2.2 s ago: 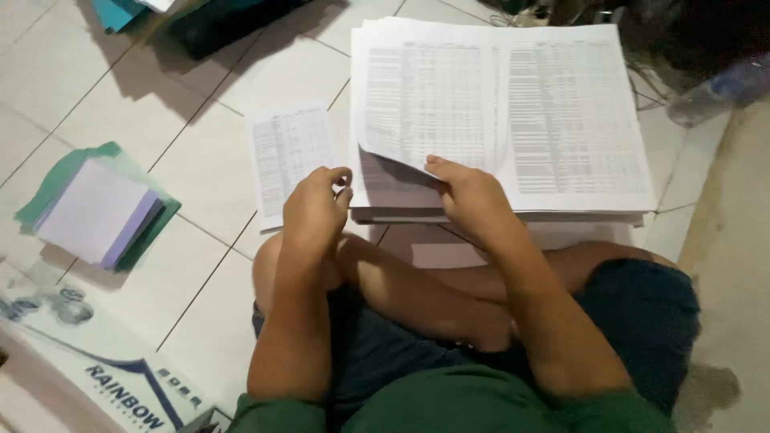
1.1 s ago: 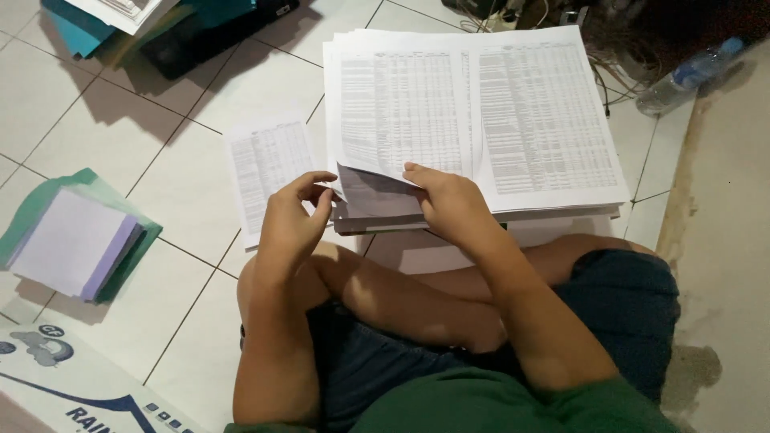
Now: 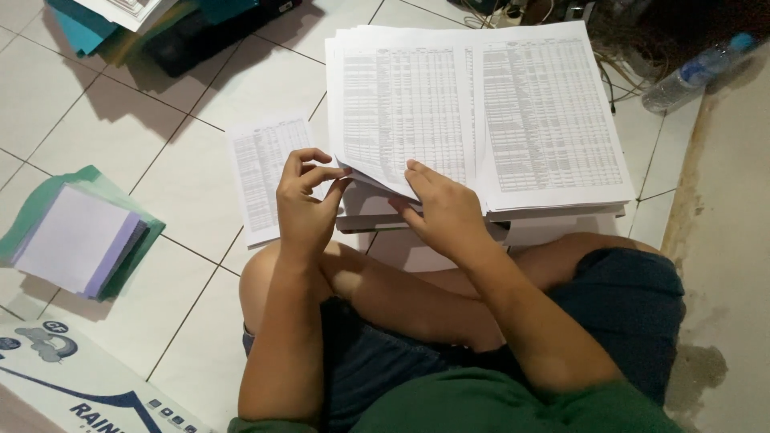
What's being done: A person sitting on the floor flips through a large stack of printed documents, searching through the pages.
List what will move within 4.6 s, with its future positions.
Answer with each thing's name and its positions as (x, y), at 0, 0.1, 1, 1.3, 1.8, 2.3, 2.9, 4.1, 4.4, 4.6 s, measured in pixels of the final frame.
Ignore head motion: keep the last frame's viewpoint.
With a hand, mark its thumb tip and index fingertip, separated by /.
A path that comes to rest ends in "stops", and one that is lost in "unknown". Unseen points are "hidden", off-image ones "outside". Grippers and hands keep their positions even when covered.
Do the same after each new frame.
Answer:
bunch of white printed sheets: (403, 114) (402, 114) (400, 115) (401, 116) (422, 106) (559, 80) (555, 103) (561, 66) (401, 98) (394, 114)
left hand: (349, 177)/(347, 175) (348, 177)/(346, 176) (351, 180)/(348, 176) (350, 182)/(348, 178) (366, 166)/(375, 157) (544, 215)/(524, 185) (534, 214)/(526, 190) (404, 217)/(381, 205) (385, 214)/(378, 205) (373, 210)/(370, 213)
right hand: (396, 205)/(408, 177) (403, 202)/(409, 177) (413, 201)/(408, 176) (412, 202)/(409, 177) (454, 151)/(451, 172) (638, 140)/(615, 114) (598, 187)/(564, 168) (586, 125)/(573, 104) (447, 160)/(423, 153) (427, 187)/(412, 177)

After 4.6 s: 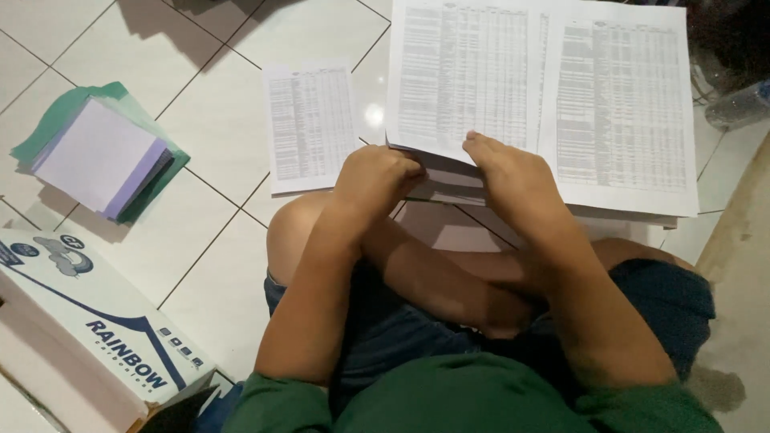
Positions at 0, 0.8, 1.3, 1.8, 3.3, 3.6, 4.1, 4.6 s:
bunch of white printed sheets: (463, 78) outside (624, 94) (635, 95) (543, 62) outside (613, 100) (622, 74)
left hand: (418, 178)/(414, 181) (580, 196)/(568, 183) (575, 210)/(557, 197) (594, 163)/(597, 164) (505, 129)/(515, 119) (580, 199)/(560, 187) (550, 186)/(552, 197) (464, 152)/(454, 145)
right hand: (482, 163)/(467, 150) outside (647, 202)/(616, 157) (654, 209)/(612, 156) (557, 106)/(552, 123) outside (626, 199)/(606, 162) (664, 161)/(651, 162)

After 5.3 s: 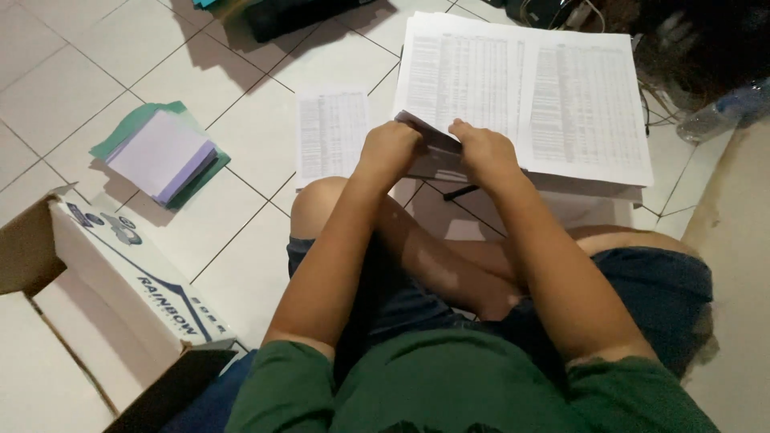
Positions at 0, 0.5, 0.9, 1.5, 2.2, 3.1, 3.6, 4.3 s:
bunch of white printed sheets: (463, 84) (464, 85) (507, 61) (595, 92) (587, 87) (459, 62) (457, 85) (667, 22)
left hand: (413, 147)/(418, 149) (411, 142)/(420, 145) (489, 141)/(495, 128) (535, 172)/(536, 167) (552, 155)/(555, 153) (415, 163)/(411, 157) (403, 153)/(399, 158) (554, 182)/(543, 161)
right hand: (472, 151)/(453, 131) (443, 144)/(451, 132) (527, 95)/(516, 106) (608, 161)/(586, 138) (576, 171)/(575, 142) (465, 128)/(445, 111) (458, 155)/(447, 135) (693, 63)/(742, 36)

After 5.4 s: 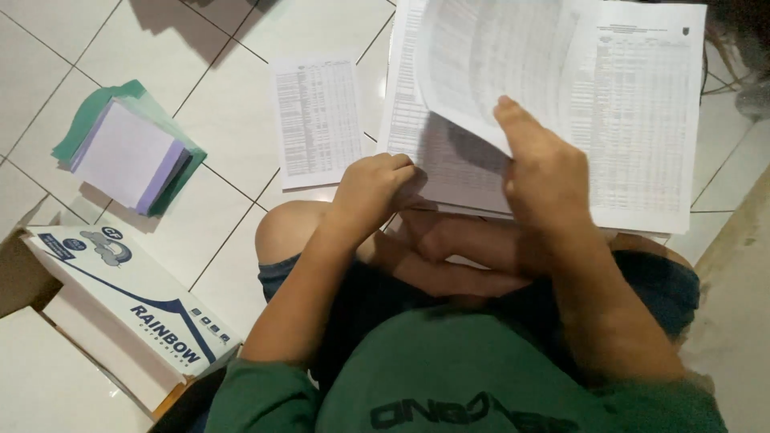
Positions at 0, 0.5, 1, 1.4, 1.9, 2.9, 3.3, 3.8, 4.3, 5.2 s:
bunch of white printed sheets: (499, 66) (468, 89) outside (609, 114) (629, 110) (582, 78) (664, 104) (608, 117) (616, 113) (474, 91)
left hand: (423, 199)/(415, 179) (432, 162)/(434, 166) (558, 210)/(556, 215) (555, 210)/(554, 216) (433, 186)/(420, 162) (491, 163)/(484, 128) (554, 219)/(561, 201) (564, 219)/(570, 198) (563, 198)/(563, 208) (406, 208)/(400, 200)
right hand: (517, 141)/(499, 108) (460, 182)/(452, 154) outside (636, 242)/(597, 183) (661, 169)/(670, 188) (587, 136)/(596, 128) (643, 181)/(663, 151) (634, 234)/(600, 184) (635, 231)/(606, 185) (469, 178)/(454, 158)

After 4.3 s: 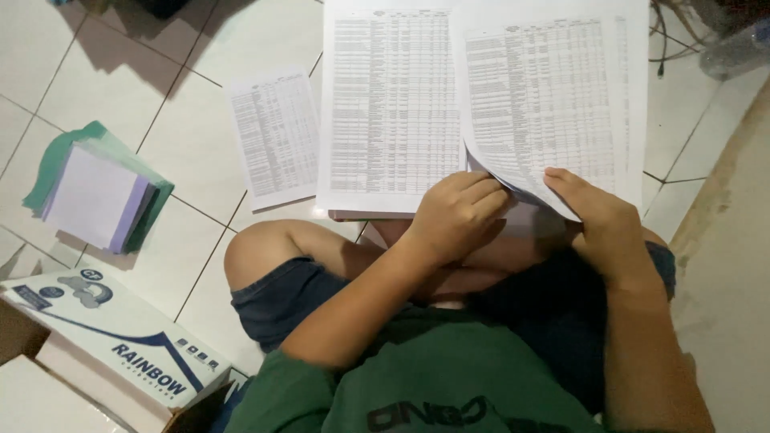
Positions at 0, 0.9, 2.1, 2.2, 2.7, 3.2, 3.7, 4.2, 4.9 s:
bunch of white printed sheets: (541, 106) (398, 99) (587, 71) (659, 74) (539, 101) (545, 106) (409, 84) (376, 95) (511, 90)
left hand: (497, 198)/(496, 209) (357, 220)/(351, 212) (492, 192)/(490, 196) (521, 215)/(494, 210) (508, 213)/(496, 201) (495, 204)/(498, 192) (365, 206)/(352, 199) (337, 144)/(308, 125) (368, 125)/(367, 84)
right hand: (582, 219)/(547, 177) (408, 186)/(390, 168) (640, 112)/(655, 113) (709, 147)/(749, 122) (568, 208)/(538, 169) (565, 211)/(544, 170) (431, 190)/(404, 144) (413, 173)/(401, 148) (598, 135)/(629, 84)

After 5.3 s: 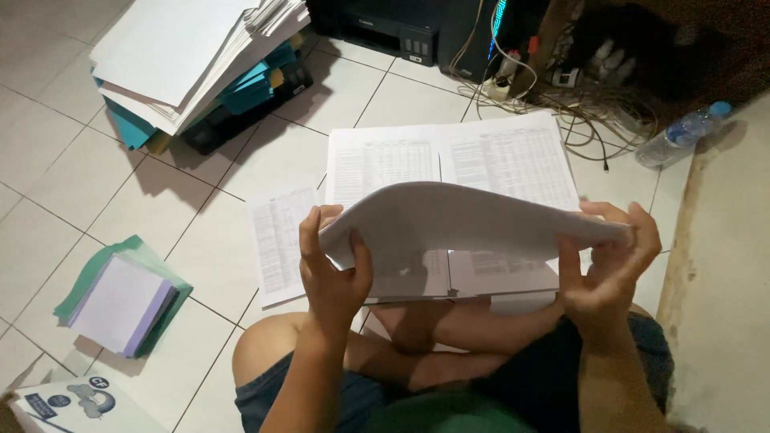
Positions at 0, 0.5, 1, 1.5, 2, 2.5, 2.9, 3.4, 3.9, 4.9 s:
bunch of white printed sheets: (463, 219) (456, 219) (450, 223) (447, 229) (453, 200) (449, 217) (452, 222) (451, 222) (456, 200) (465, 186)
left hand: (353, 234)/(316, 214) (374, 232)/(332, 204) (329, 239)/(299, 214) (341, 227)/(293, 203) (333, 226)/(323, 207) (342, 227)/(341, 204) (338, 227)/(307, 204) (339, 232)/(313, 199) (356, 225)/(353, 203) (346, 220)/(287, 173)
right hand: (564, 241)/(630, 206) (536, 223)/(564, 197) (563, 226)/(642, 204) (564, 216)/(646, 182) (557, 218)/(576, 204) (571, 221)/(596, 183) (584, 222)/(594, 183) (598, 223)/(586, 196) (550, 237)/(546, 199) (573, 237)/(613, 167)

